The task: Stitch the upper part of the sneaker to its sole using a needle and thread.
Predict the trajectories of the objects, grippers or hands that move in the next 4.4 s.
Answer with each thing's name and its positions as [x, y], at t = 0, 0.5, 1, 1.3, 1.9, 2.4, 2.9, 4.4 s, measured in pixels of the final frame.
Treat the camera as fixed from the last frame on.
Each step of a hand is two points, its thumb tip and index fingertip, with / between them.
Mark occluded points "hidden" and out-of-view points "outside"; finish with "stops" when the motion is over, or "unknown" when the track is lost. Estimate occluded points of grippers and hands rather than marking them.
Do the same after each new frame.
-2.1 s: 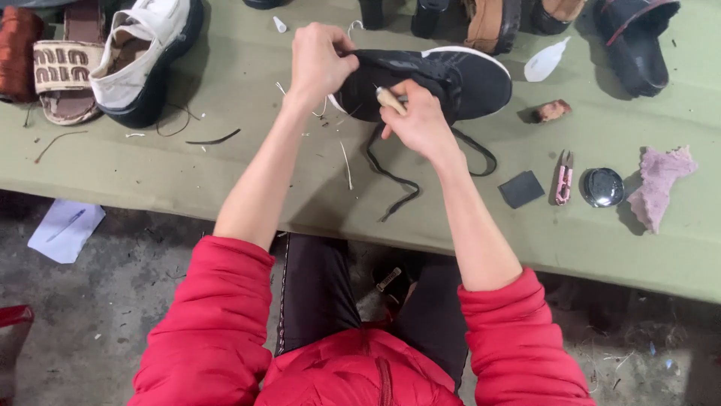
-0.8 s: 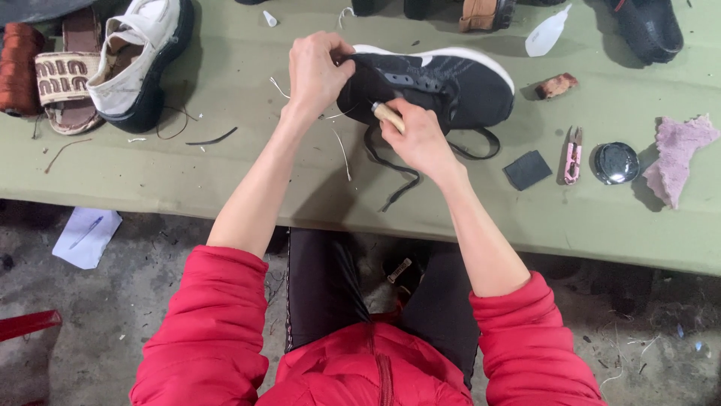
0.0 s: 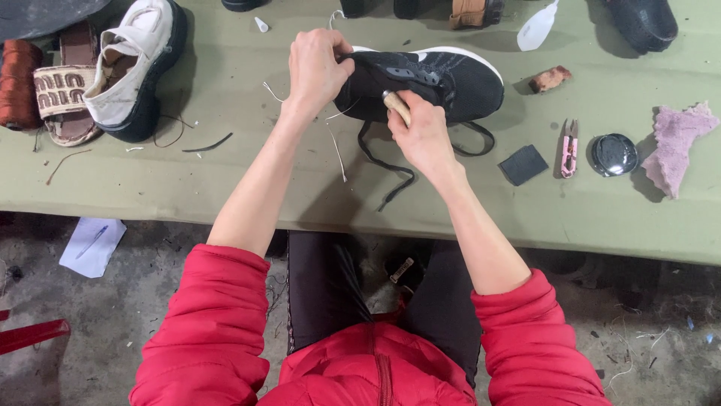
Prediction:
black sneaker with white sole: [422, 82] [424, 68] [423, 51] [422, 48] [417, 49] [411, 68] [415, 71] [414, 73]
wooden-handled stitching awl: [397, 105] [516, 62] [493, 101] stops
white stitching thread: [341, 112] [286, 78] stops
left hand: [341, 65]/[348, 56] [339, 75]/[343, 69] [331, 75]/[335, 69] [331, 73]/[333, 71] [347, 82]/[345, 75] [362, 103]/[357, 96] stops
right hand: [394, 111]/[389, 111] [511, 68]/[513, 47] [533, 72]/[540, 54] [382, 87]/[360, 78] [366, 83]/[372, 94] [366, 105]/[368, 111] [372, 105]/[371, 112] [377, 107]/[372, 101]

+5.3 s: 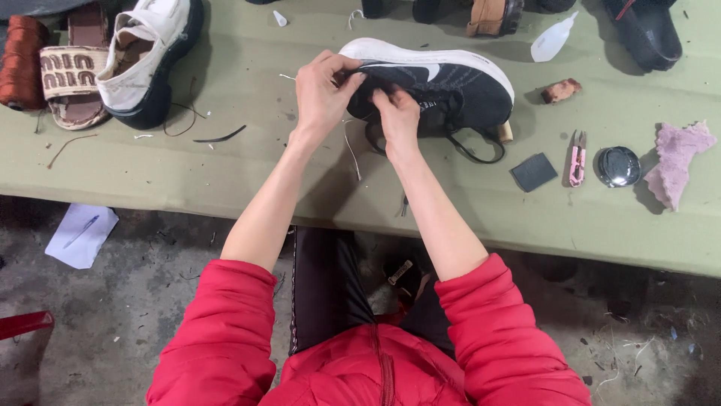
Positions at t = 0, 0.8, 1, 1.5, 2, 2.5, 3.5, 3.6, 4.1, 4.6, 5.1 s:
black sneaker with white sole: [430, 86] [435, 76] [435, 75] [429, 75] [429, 65] [426, 60] [425, 64] [424, 64] [425, 71] stops
white stitching thread: [347, 138] [350, 133] [347, 133] [349, 157] [358, 75] [357, 69] [344, 119] [342, 119] [349, 157] stops
left hand: [360, 77]/[361, 67] [362, 58]/[363, 50] [361, 70]/[361, 57] [367, 89]/[358, 98] [338, 80]/[355, 72] [341, 77]/[352, 71] [344, 74]/[365, 64] [346, 78]/[364, 66] [350, 95]/[367, 86] stops
right hand: [375, 90]/[373, 83] [376, 77]/[373, 80] [381, 79]/[376, 81] [380, 84]/[381, 89] [371, 85]/[360, 75] [370, 83]/[358, 72] [383, 80]/[381, 61] [381, 80]/[379, 61] [381, 79]/[371, 83] [382, 79]/[375, 82] [372, 79]/[380, 81]

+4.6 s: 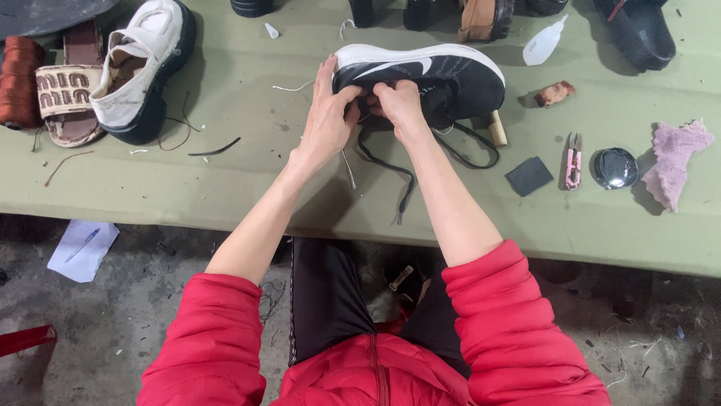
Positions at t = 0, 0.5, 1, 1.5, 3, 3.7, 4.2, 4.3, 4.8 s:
white stitching thread: [347, 165] [347, 170] [346, 171] [345, 170] [346, 177] [343, 177] [344, 183] [345, 187] [343, 192]
left hand: [348, 108]/[363, 99] [348, 110]/[365, 100] [348, 109]/[355, 98] [350, 106]/[358, 99] [355, 90]/[358, 92] [349, 91]/[351, 100] [347, 92]/[350, 98] [346, 96]/[349, 100] [353, 97]/[349, 104]
right hand: [377, 89]/[370, 92] [367, 89]/[375, 91] [373, 91]/[370, 94] [379, 92]/[375, 94] [375, 92]/[374, 97] [371, 91]/[371, 96] [370, 92]/[369, 100] [370, 93]/[369, 100] [368, 98]/[364, 108]

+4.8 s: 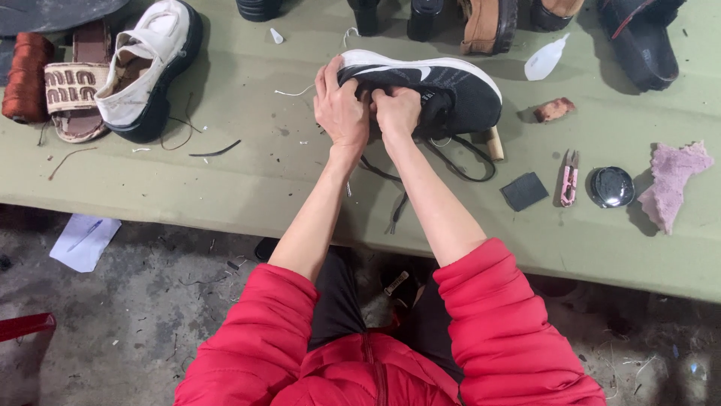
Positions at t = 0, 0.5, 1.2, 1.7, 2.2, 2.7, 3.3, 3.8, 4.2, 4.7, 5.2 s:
white stitching thread: [348, 187] [350, 188] [346, 182] [346, 183] [345, 189] [287, 99] [347, 176] [353, 168] [362, 108] [362, 126] [353, 156]
left hand: [362, 93]/[358, 100] [360, 94]/[356, 103] [349, 99]/[363, 97] [352, 96]/[357, 105] [355, 99]/[353, 104] [354, 102]/[353, 105] [362, 104]/[355, 113] [364, 104]/[366, 108] [361, 107]/[361, 113] [356, 139]/[352, 147] [334, 204]/[335, 201]
right hand: [378, 95]/[373, 104] [380, 97]/[374, 103] [380, 94]/[374, 100] [378, 97]/[377, 105] [379, 100]/[386, 113] [376, 101]/[376, 115] [382, 105]/[380, 114] [377, 100]/[377, 102] [372, 102]/[373, 106] [375, 111]/[375, 122] [380, 108]/[379, 112]

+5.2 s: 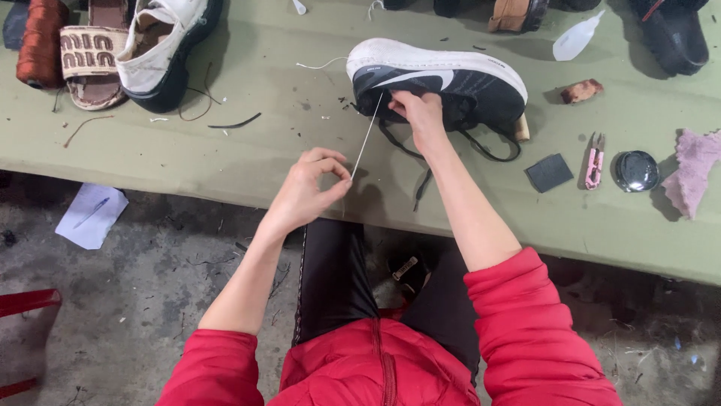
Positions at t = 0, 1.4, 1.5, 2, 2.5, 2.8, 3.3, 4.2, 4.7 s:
white stitching thread: [366, 138] [374, 150] [371, 151] [375, 146] [377, 138] [370, 144] [375, 164] [385, 163] [387, 155]
left hand: [344, 185]/[346, 183] [341, 62]/[338, 72] [342, 59]/[337, 66] [326, 51]/[331, 51] outside/[346, 3] outside [367, 48]/[340, 32] [214, 24]/[201, 16] [344, 81]/[350, 53]
right hand: [392, 91]/[391, 95] [377, 102]/[373, 104] [376, 100]/[372, 105] [376, 100]/[374, 102] [378, 99]/[373, 104] [377, 98]/[372, 102] [378, 95]/[379, 112] [380, 94]/[386, 112] [395, 95]/[384, 107]

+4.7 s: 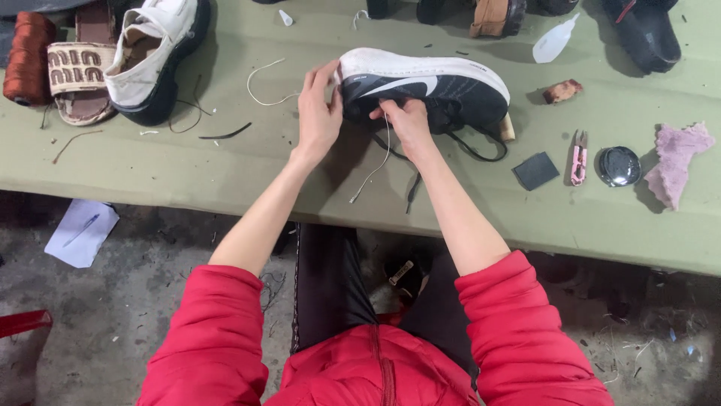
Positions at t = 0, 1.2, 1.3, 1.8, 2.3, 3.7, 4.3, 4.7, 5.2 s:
black sneaker with white sole: [424, 90] [426, 94] [426, 93] [424, 97] [407, 82] [413, 85] [414, 88] [417, 90] [418, 92]
white stitching thread: [382, 164] [382, 164] [382, 164] [382, 164] [382, 164] [382, 164] [382, 164] [365, 156] [364, 154]
left hand: [333, 90]/[338, 64] [327, 95]/[350, 78] [334, 95]/[349, 77] [352, 126]/[345, 78] [358, 107]/[346, 81] [361, 112]/[344, 82] [363, 115]/[346, 85] [364, 126]/[345, 89] [355, 130]/[340, 89]
right hand: [383, 102]/[372, 115] [387, 107]/[385, 111] [386, 106]/[390, 120] [377, 91]/[382, 89] [389, 91]/[378, 83] [375, 82]/[376, 80] [365, 90]/[364, 88] [360, 96]/[362, 100] [353, 98]/[352, 100]

